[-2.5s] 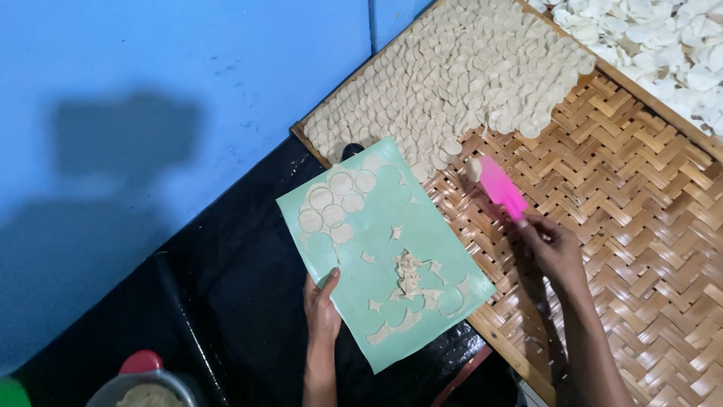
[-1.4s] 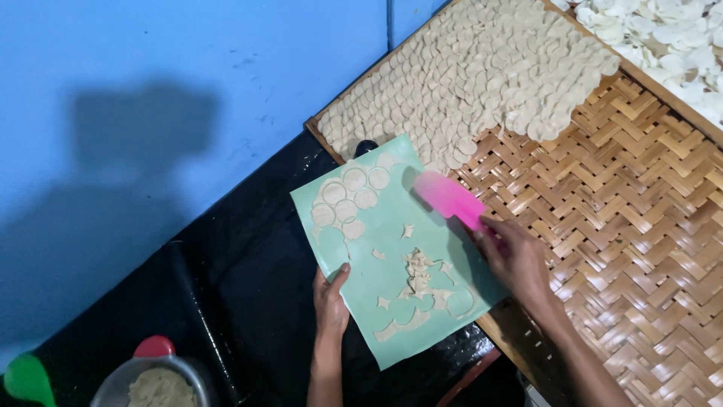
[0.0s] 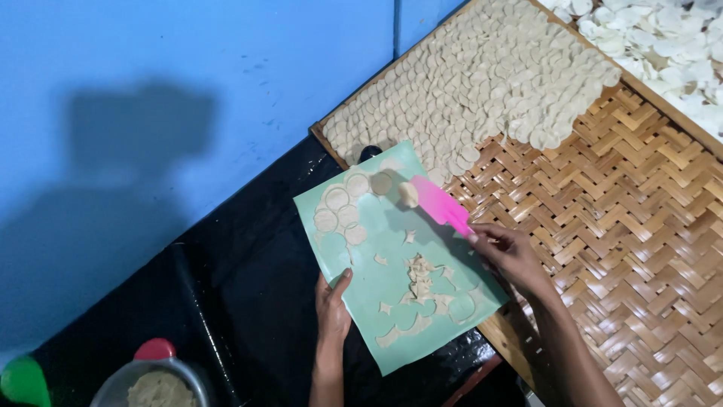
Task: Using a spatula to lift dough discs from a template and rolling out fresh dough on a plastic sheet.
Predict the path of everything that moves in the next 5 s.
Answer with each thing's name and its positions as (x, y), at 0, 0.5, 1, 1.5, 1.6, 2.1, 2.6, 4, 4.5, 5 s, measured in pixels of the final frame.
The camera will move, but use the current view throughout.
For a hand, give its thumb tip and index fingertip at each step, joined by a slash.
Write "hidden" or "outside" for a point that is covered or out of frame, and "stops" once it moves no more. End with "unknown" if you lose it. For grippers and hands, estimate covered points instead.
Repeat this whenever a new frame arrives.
pink spatula: (441, 206) (529, 157) (529, 154) (398, 229) (396, 231) (390, 240) (434, 243) (437, 213) (430, 244) (454, 216)
beige dough disc: (408, 194) (500, 134) hidden hidden hidden hidden hidden hidden hidden hidden
beige dough disc: (356, 234) (356, 234) (356, 234) (356, 234) (356, 234) (356, 239) (403, 237) (402, 215) stops
right hand: (472, 242)/(466, 233) (541, 190)/(549, 183) (538, 196)/(546, 178) (435, 255)/(430, 239) (434, 257)/(429, 241) (428, 264)/(427, 254) (472, 271)/(463, 264) (473, 243)/(471, 227) (468, 269)/(463, 254) (483, 248)/(485, 233)

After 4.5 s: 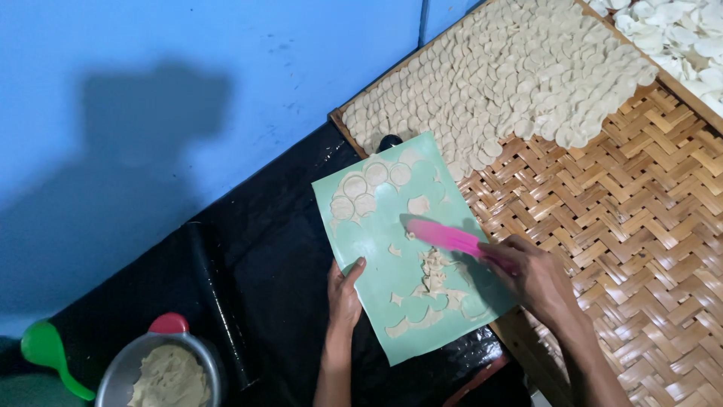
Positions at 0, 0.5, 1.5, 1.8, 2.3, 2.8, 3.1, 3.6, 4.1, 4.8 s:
pink spatula: (446, 237) (472, 209) (465, 226) (483, 237) (460, 219) (489, 197) (560, 163) (572, 154) (455, 193) (435, 192)
beige dough disc: (418, 205) (418, 205) (418, 205) (418, 205) (420, 210) (458, 175) (539, 134) hidden hidden hidden
right hand: (484, 264)/(480, 249) (501, 243)/(503, 228) (509, 269)/(497, 246) (524, 281)/(516, 258) (492, 256)/(488, 237) (512, 245)/(507, 230) (567, 204)/(575, 191) (577, 196)/(587, 178) (478, 230)/(478, 213) (462, 225)/(463, 211)

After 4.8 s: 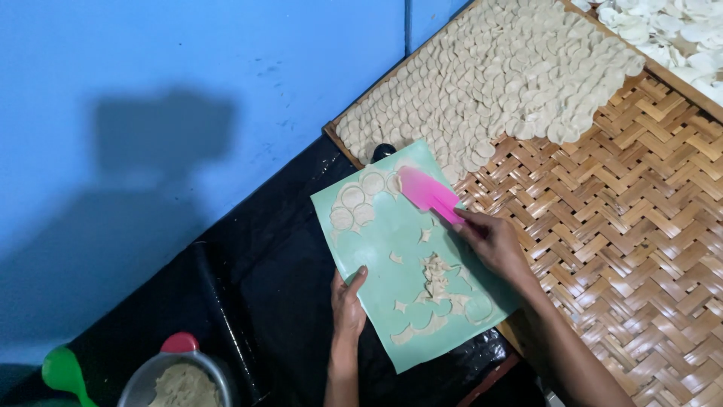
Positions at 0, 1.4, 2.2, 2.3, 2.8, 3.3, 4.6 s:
pink spatula: (430, 194) (553, 161) (404, 219) (401, 218) (412, 230) (447, 235) (477, 231)
beige dough disc: (364, 214) (364, 214) (364, 214) (364, 212) (378, 219) (412, 222) (418, 214)
right hand: (459, 226)/(459, 212) (568, 209)/(580, 190) (435, 248)/(432, 231) (431, 247)/(429, 231) (448, 260)/(444, 246) (486, 266)/(477, 256) (508, 268)/(507, 249)

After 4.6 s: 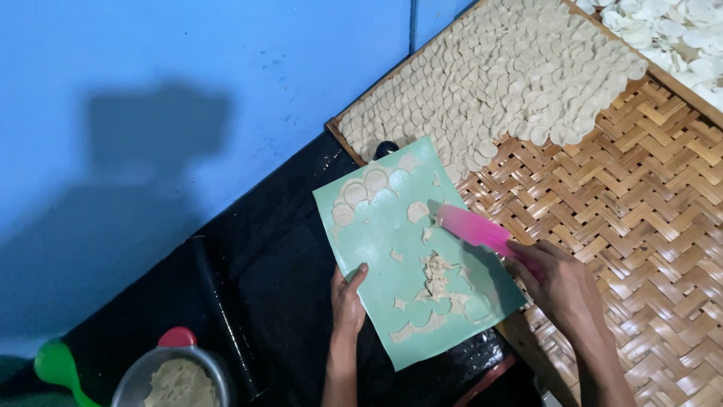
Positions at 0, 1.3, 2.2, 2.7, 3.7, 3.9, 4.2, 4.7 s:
pink spatula: (477, 230) (455, 216) (581, 165) (475, 197) (423, 199) (419, 190) (411, 189) (417, 212)
beige dough disc: (418, 211) (416, 210) (557, 136) hidden hidden hidden hidden hidden
beige dough disc: (376, 180) (376, 180) (376, 180) (376, 180) (376, 180) (376, 180) (375, 179) (378, 204)
right hand: (507, 266)/(507, 248) (488, 246)/(485, 228) (584, 201)/(597, 191) (510, 234)/(507, 218) (451, 237)/(450, 217) (446, 226)/(446, 208) (438, 219)/(438, 204) (452, 247)/(445, 229)

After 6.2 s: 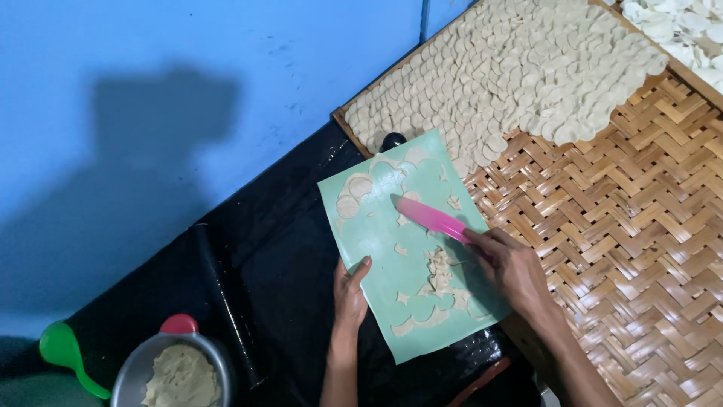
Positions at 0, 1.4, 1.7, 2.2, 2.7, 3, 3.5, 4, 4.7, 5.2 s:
green plastic sheet: (417, 245) (420, 248) (422, 248) (422, 248) (418, 262) (410, 270) (410, 266) stops
pink spatula: (434, 219) (474, 190) (576, 174) (614, 169) (463, 202) (414, 217) (378, 220) (372, 218) (513, 166) (539, 149)
beige dough disc: hidden (440, 173) (551, 143) (582, 140) hidden hidden hidden hidden hidden hidden
beige dough disc: (348, 206) (348, 206) (348, 206) (348, 206) (348, 206) (348, 206) (348, 206) (346, 211) (494, 139) (517, 126)
left hand: (368, 260)/(363, 240) (368, 260)/(364, 241) (370, 260)/(363, 240) (370, 259)/(364, 238) (363, 260)/(359, 239) (357, 265)/(350, 243) (355, 265)/(344, 246) (356, 266)/(349, 247) stops
right hand: (477, 257)/(467, 234) (500, 232)/(496, 220) (583, 210)/(594, 202) (617, 211)/(630, 197) (493, 244)/(498, 223) (443, 257)/(446, 237) (410, 258)/(407, 238) (401, 250)/(401, 231) (520, 208)/(529, 196) (544, 184)/(555, 173)

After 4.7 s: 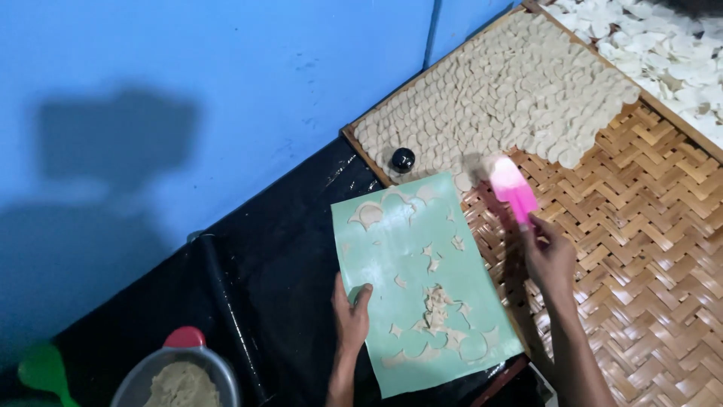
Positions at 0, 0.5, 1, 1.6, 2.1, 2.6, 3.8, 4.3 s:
pink spatula: (513, 189) (535, 174) (534, 189) (441, 232) (409, 219) (423, 202) (402, 234) (405, 244)
beige dough disc: (493, 164) (512, 153) hidden hidden hidden hidden hidden hidden
right hand: (521, 228)/(528, 217) (542, 205)/(550, 196) (541, 231)/(552, 211) (469, 273)/(471, 253) (444, 265)/(436, 235) (448, 246)/(446, 224) (445, 273)/(435, 246) (446, 282)/(434, 260)

